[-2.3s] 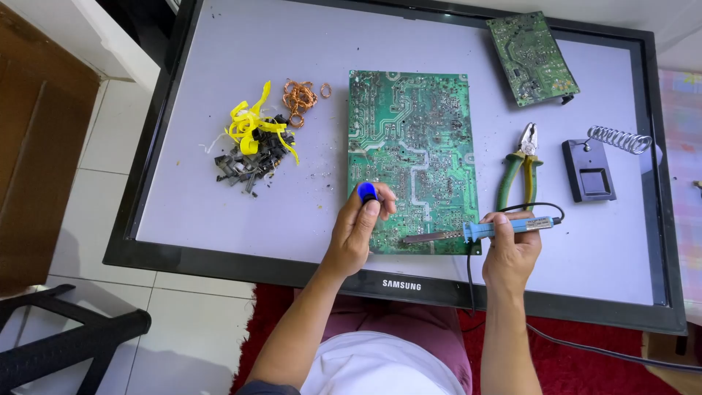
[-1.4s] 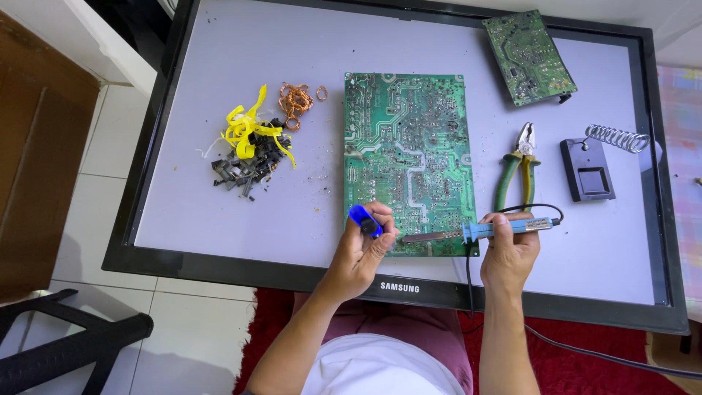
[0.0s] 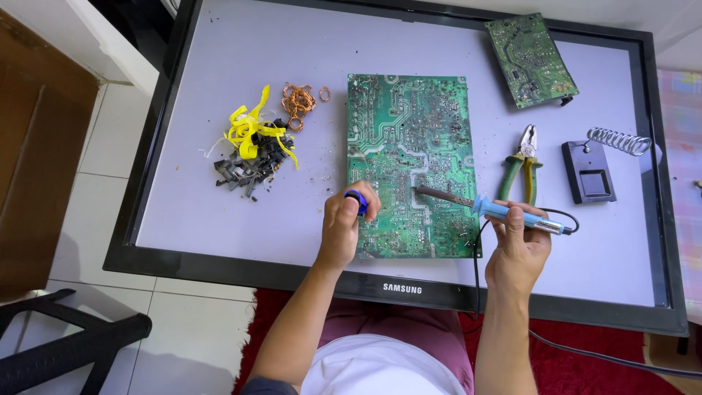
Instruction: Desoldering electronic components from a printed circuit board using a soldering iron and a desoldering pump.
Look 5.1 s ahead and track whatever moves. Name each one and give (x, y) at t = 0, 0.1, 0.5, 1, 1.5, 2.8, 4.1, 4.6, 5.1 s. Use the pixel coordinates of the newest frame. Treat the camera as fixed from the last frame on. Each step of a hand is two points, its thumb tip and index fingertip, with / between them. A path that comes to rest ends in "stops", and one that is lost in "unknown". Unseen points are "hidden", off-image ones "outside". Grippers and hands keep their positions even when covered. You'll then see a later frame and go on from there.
soldering iron with light blue handle: (491, 208) (494, 209) (515, 205) (486, 216) (478, 216) (476, 221) (477, 229) (489, 228) (487, 225)
blue and silver desoldering pump: (356, 205) (357, 200) (369, 187) (350, 194) (351, 194) (347, 196) (372, 202) (377, 204) (358, 198)
left hand: (354, 198)/(373, 219) (354, 191)/(374, 212) (371, 191)/(390, 190) (353, 196)/(371, 196) (351, 198)/(370, 197) (348, 198)/(366, 197) (394, 206)/(389, 195) (397, 209)/(394, 199) (379, 202)/(375, 194)
right hand: (519, 208)/(515, 207) (522, 209)/(519, 208) (534, 213)/(534, 211) (522, 206)/(510, 208) (508, 207)/(500, 205) (493, 216)/(496, 215) (490, 233)/(501, 227) (511, 223)/(518, 222) (509, 214)/(503, 217)

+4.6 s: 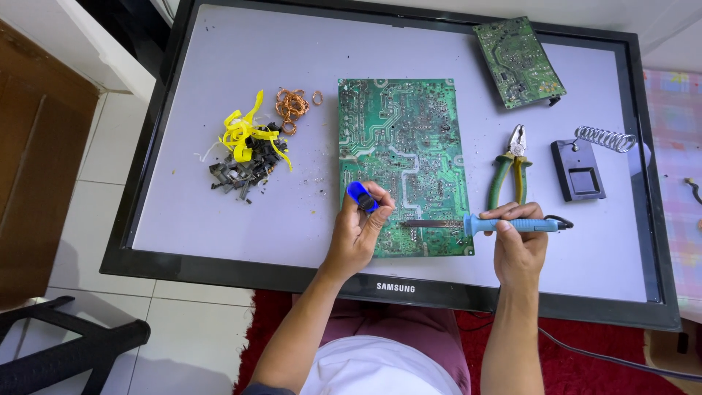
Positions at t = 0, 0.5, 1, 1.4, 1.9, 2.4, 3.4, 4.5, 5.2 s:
soldering iron with light blue handle: (479, 225) (476, 222) (469, 220) (467, 217) (468, 222) (465, 216) (458, 188) (492, 212) (472, 210)
blue and silver desoldering pump: (366, 202) (348, 197) (347, 208) (355, 197) (349, 192) (337, 193) (348, 201) (367, 204) (358, 196)
left hand: (386, 206)/(383, 197) (369, 200)/(365, 192) (326, 203)/(365, 218) (354, 196)/(374, 213) (352, 192)/(369, 196) (336, 193)/(355, 195) (365, 210)/(366, 197) (385, 205)/(387, 200) (356, 190)/(376, 213)
right hand: (500, 219)/(507, 218) (498, 210)/(492, 213) (492, 210)/(487, 213) (488, 209)/(487, 212) (490, 210)/(488, 218) (490, 199)/(492, 211) (476, 166)/(477, 178) (526, 198)/(516, 209) (502, 205)/(490, 209)

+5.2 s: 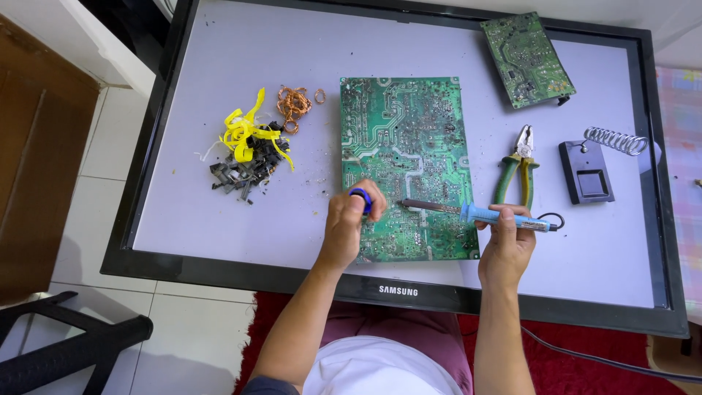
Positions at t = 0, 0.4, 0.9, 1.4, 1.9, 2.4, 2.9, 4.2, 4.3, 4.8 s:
soldering iron with light blue handle: (477, 214) (468, 217) (469, 218) (462, 217) (457, 222) (457, 228) (447, 245) (449, 248) (458, 247) (462, 241)
blue and silver desoldering pump: (361, 202) (369, 196) (353, 200) (353, 206) (346, 204) (350, 207) (353, 209) (363, 179) (364, 179) (368, 183)
left hand: (359, 196)/(379, 218) (372, 198)/(390, 200) (356, 202)/(373, 206) (357, 207)/(373, 211) (350, 207)/(367, 210) (355, 210)/(371, 214) (357, 212)/(373, 215) (384, 181)/(377, 175) (388, 182)/(379, 177) (390, 184)/(386, 182)
right hand: (508, 209)/(496, 213) (497, 211)/(487, 215) (500, 214)/(491, 216) (480, 211)/(479, 215) (472, 214)/(472, 218) (470, 224)/(470, 226) (450, 248)/(455, 252) (452, 249)/(456, 251) (463, 246)/(467, 252) (473, 235)/(475, 246)

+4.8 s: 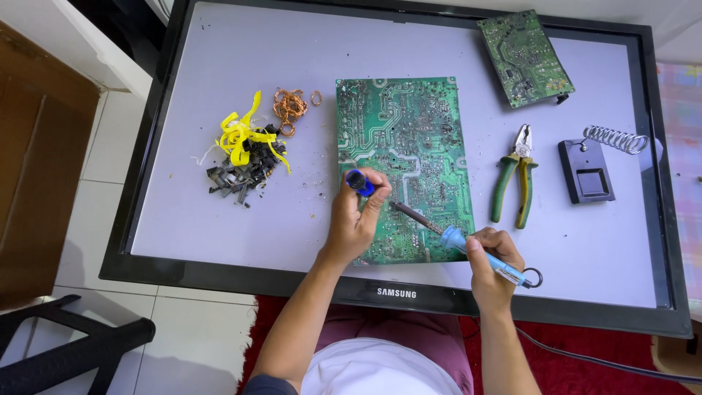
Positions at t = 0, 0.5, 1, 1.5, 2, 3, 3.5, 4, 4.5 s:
soldering iron with light blue handle: (460, 242) (455, 241) (448, 248) (434, 259) (437, 257) (469, 247) (463, 245) (457, 245) (442, 236)
blue and silver desoldering pump: (363, 185) (353, 200) (378, 185) (357, 176) (356, 175) (361, 180) (337, 191) (351, 175) (317, 190)
left hand: (385, 187)/(381, 185) (346, 196)/(373, 214) (384, 186)/(402, 188) (372, 182)/(378, 165) (374, 175)/(367, 159) (382, 183)/(381, 179) (329, 186)/(357, 205) (358, 178)/(380, 172) (328, 185)/(327, 176)
right hand: (471, 237)/(473, 248) (465, 238)/(469, 248) (447, 251)/(454, 261) (431, 266)/(438, 277) (441, 259)/(446, 271) (482, 242)/(487, 255) (476, 238)/(481, 250) (470, 240)/(475, 251) (453, 228)/(458, 240)

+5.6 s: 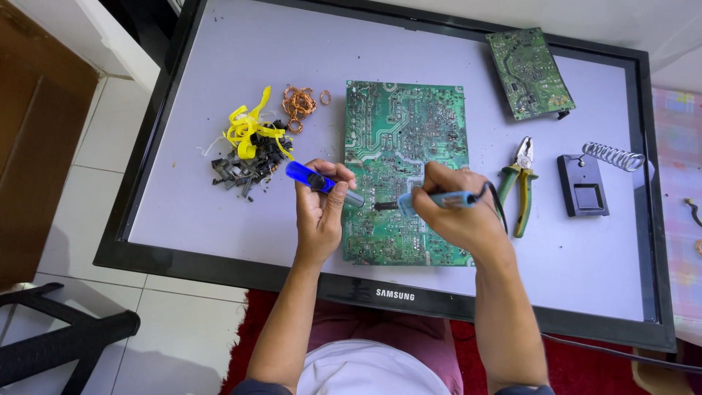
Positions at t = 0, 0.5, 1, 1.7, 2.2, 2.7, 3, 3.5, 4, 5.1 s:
soldering iron with light blue handle: (426, 202) (408, 173) (468, 200) (456, 214) (448, 213) (439, 208) (427, 200) (405, 204) (408, 203) (423, 205)
blue and silver desoldering pump: (325, 184) (329, 185) (342, 185) (330, 184) (336, 195) (340, 185) (333, 187) (323, 183) (299, 175) (313, 178)
left hand: (342, 182)/(333, 171) (344, 182)/(336, 172) (361, 185)/(353, 175) (349, 182)/(345, 177) (331, 190)/(359, 210) (348, 188)/(366, 189) (337, 186)/(355, 183) (328, 180)/(333, 171) (295, 162)/(286, 150) (315, 167)/(303, 156)
right hand: (417, 198)/(432, 203) (400, 168)/(410, 176) (484, 183)/(488, 201) (470, 198)/(475, 214) (459, 197)/(464, 213) (443, 192)/(451, 208) (423, 184)/(431, 198) (397, 193)/(410, 202) (399, 192)/(413, 201) (417, 194)/(428, 206)

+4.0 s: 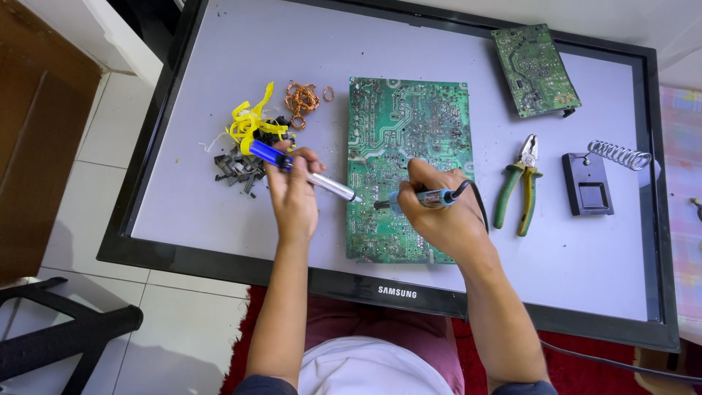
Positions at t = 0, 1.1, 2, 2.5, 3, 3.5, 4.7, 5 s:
soldering iron with light blue handle: (412, 201) (428, 203) (473, 212) (456, 214) (456, 213) (444, 213) (413, 201) (414, 201)
blue and silver desoldering pump: (303, 172) (317, 176) (345, 189) (320, 186) (321, 190) (330, 189) (322, 183) (333, 185)
left hand: (298, 159)/(289, 147) (319, 165)/(307, 153) (359, 185)/(355, 179) (335, 183)/(328, 173) (309, 192)/(340, 197) (336, 185)/(353, 195) (340, 179)/(327, 165) (349, 180)/(336, 169)
right hand: (403, 190)/(417, 199) (421, 192)/(433, 205) (489, 198)/(493, 217) (468, 197)/(472, 216) (467, 197)/(473, 214) (449, 198)/(456, 215) (406, 186)/(419, 198) (409, 186)/(421, 198)

